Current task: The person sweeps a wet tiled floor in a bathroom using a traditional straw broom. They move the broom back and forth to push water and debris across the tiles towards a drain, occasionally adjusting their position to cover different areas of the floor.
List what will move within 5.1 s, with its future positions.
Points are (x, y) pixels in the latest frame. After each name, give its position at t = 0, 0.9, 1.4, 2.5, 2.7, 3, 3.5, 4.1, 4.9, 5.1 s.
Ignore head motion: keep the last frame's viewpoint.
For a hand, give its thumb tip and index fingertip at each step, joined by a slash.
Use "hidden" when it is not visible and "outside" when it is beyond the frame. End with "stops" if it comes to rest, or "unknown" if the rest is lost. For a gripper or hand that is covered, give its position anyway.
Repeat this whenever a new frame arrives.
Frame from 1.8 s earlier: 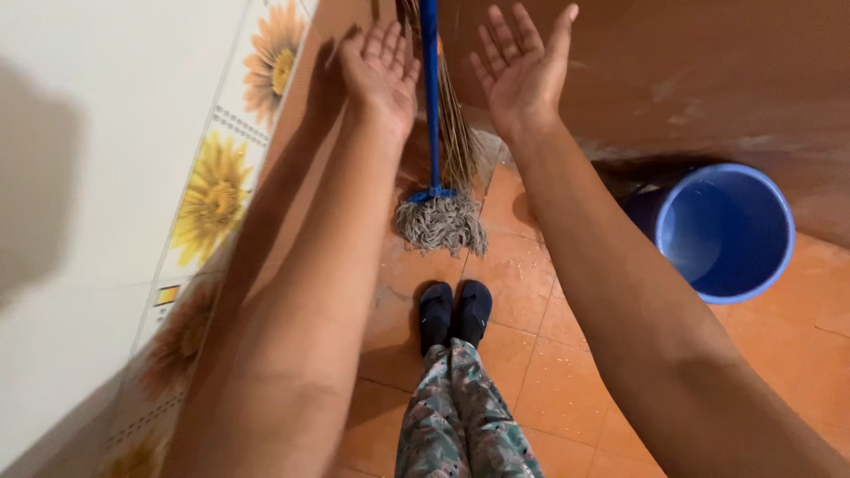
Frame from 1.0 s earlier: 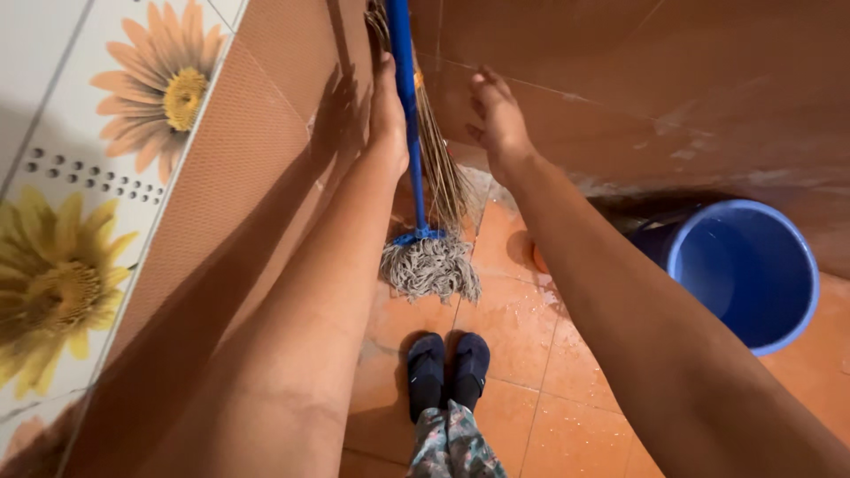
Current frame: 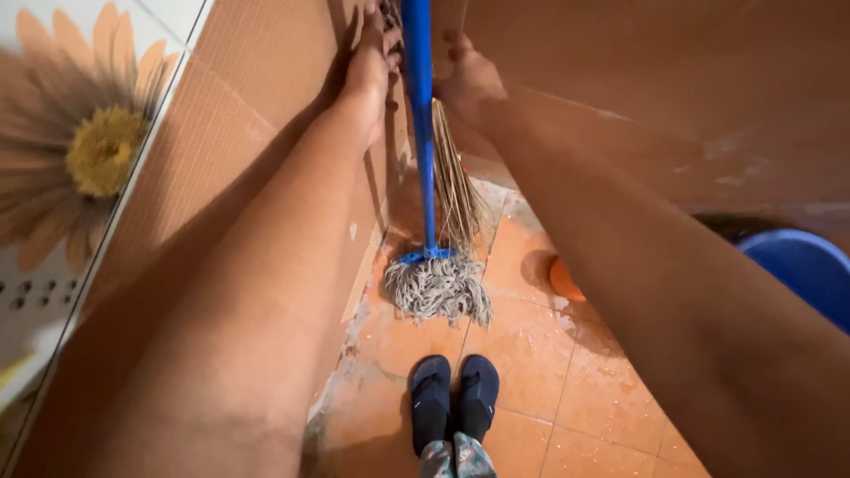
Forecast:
straw broom with yellow band: (442, 133) (443, 131) (492, 188) hidden hidden (485, 295) (487, 295) (496, 273) (559, 285) (631, 256)
left hand: (366, 10)/(396, 31) (363, 16)/(399, 61) (397, 121)/(412, 121) (463, 233)/(470, 244) (463, 232)/(458, 237) (452, 249)/(464, 252) (469, 262)/(479, 273) (511, 280)/(492, 294) (610, 332)/(590, 299) (664, 322)/(632, 285)
right hand: (422, 89)/(452, 30) (390, 58)/(429, 28) (464, 89)/(466, 74) (465, 255)/(467, 229) (470, 257)/(467, 229) (462, 275)/(456, 247) (487, 270)/(483, 288) (478, 287)/(459, 302) (575, 334)/(530, 317) (582, 294)/(546, 289)

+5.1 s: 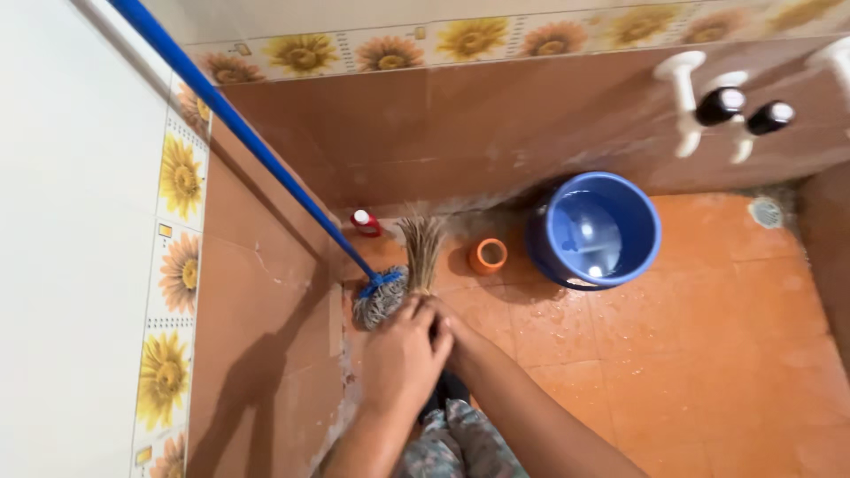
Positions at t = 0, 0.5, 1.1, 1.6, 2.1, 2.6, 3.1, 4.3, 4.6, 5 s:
straw broom with yellow band: (422, 281) (425, 229) (505, 240) (619, 309) (770, 476) outside outside outside outside outside
left hand: (444, 320)/(430, 298) (447, 256)/(435, 242) (530, 277)/(516, 251) (649, 371)/(624, 337) outside outside outside outside outside outside
right hand: (425, 304)/(405, 308) (417, 233)/(393, 249) (483, 235)/(470, 246) (592, 297)/(579, 300) (717, 430)/(704, 425) outside outside outside outside outside

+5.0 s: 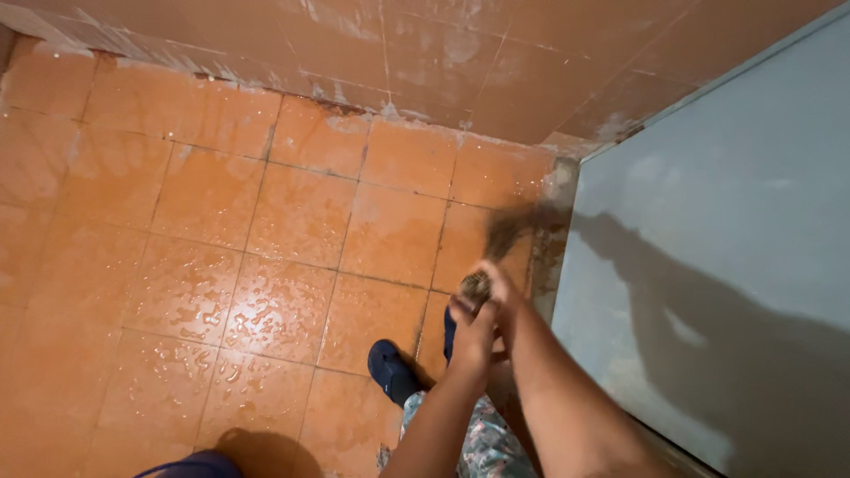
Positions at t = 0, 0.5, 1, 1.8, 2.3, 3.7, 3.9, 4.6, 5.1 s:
straw broom with yellow band: (494, 255) (437, 244) (444, 278) (441, 300) (320, 280) (408, 285) (349, 279) (437, 263) (342, 272)
left hand: (492, 301)/(454, 296) (452, 307)/(420, 304) (415, 304)/(389, 300) (379, 306)/(354, 307) (344, 292)/(318, 283) (302, 321)/(281, 311) (294, 322)/(274, 318) (294, 318)/(274, 313) (284, 316)/(264, 313)
right hand: (475, 264)/(474, 272) (423, 273)/(434, 268) (430, 298)/(428, 307) (407, 322)/(430, 311) (339, 311)/(343, 298) (367, 304)/(383, 304) (325, 315)/(335, 309) (403, 284)/(410, 284) (331, 314)/(343, 282)

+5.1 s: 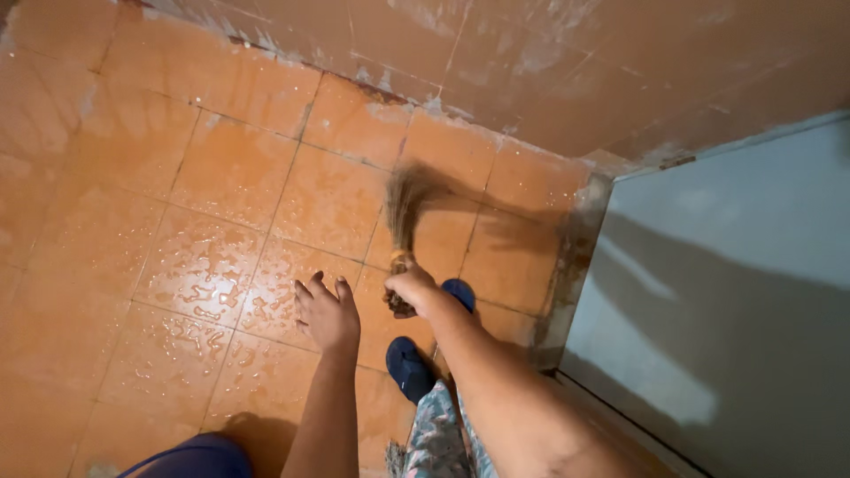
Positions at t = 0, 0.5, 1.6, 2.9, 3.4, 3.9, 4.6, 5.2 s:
straw broom with yellow band: (401, 243) (447, 246) (454, 273) (404, 304) (375, 241) (360, 292) (446, 299) (376, 258)
left hand: (340, 279)/(317, 273) (343, 290)/(318, 281) (352, 289)/(330, 280) (355, 292)/(330, 277) (313, 279)/(285, 268) (331, 287)/(307, 279) (339, 288)/(314, 277) (332, 299)/(305, 286)
right hand: (387, 284)/(399, 254) (410, 269)/(425, 262) (411, 300)/(416, 296) (378, 324)/(376, 337) (355, 287)/(363, 272) (350, 314)/(356, 325) (410, 310)/(415, 309) (363, 310)/(376, 281)

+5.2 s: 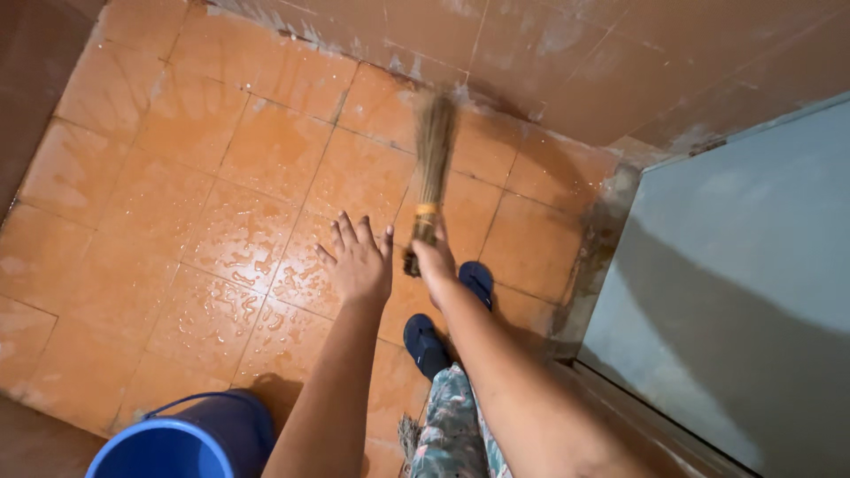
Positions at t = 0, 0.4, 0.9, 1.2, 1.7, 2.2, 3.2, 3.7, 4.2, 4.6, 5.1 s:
straw broom with yellow band: (429, 194) (445, 262) (428, 210) (526, 255) (359, 232) (472, 228) (384, 193) (278, 227) (364, 188) (244, 290) (369, 174)
left hand: (388, 229)/(360, 217) (392, 253)/(365, 234) (385, 256)/(356, 229) (386, 261)/(357, 231) (362, 259)/(334, 240) (364, 255)/(336, 237) (312, 252)/(281, 244) (293, 254)/(264, 252) (287, 257)/(260, 251) (284, 256)/(259, 253) (282, 258)/(255, 257)
right hand: (415, 244)/(427, 218) (417, 284)/(419, 280) (414, 256)/(416, 249) (481, 252)/(487, 256) (378, 268)/(375, 237) (431, 257)/(452, 244) (367, 240)/(379, 215) (320, 264)/(306, 226) (372, 235)/(376, 206) (320, 299)/(307, 289) (379, 223)/(383, 184)

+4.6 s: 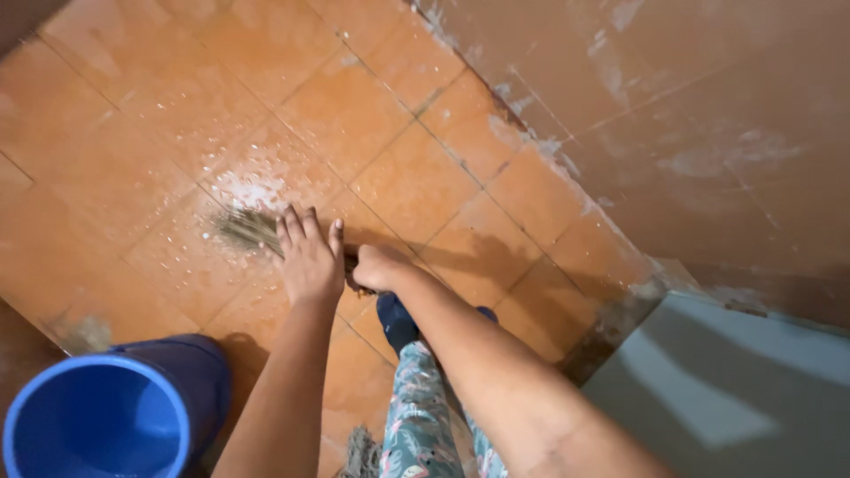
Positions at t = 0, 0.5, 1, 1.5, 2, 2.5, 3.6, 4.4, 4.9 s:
straw broom with yellow band: (276, 239) (444, 172) (311, 205) (440, 166) (297, 172) (420, 152) (398, 156) (411, 103) (319, 187)
left hand: (337, 221)/(307, 207) (334, 222)/(302, 209) (329, 220)/(297, 209) (325, 215)/(288, 203) (313, 199)/(275, 187) (305, 189)/(267, 176) (312, 188)/(278, 168) (310, 185)/(275, 164) (308, 181)/(272, 160)
right hand: (352, 279)/(338, 261) (435, 224)/(451, 186) (348, 244)/(335, 216) (422, 206)/(435, 187) (340, 216)/(332, 182) (409, 195)/(420, 184) (398, 200)/(401, 183) (411, 158)/(416, 119) (351, 226)/(343, 204)

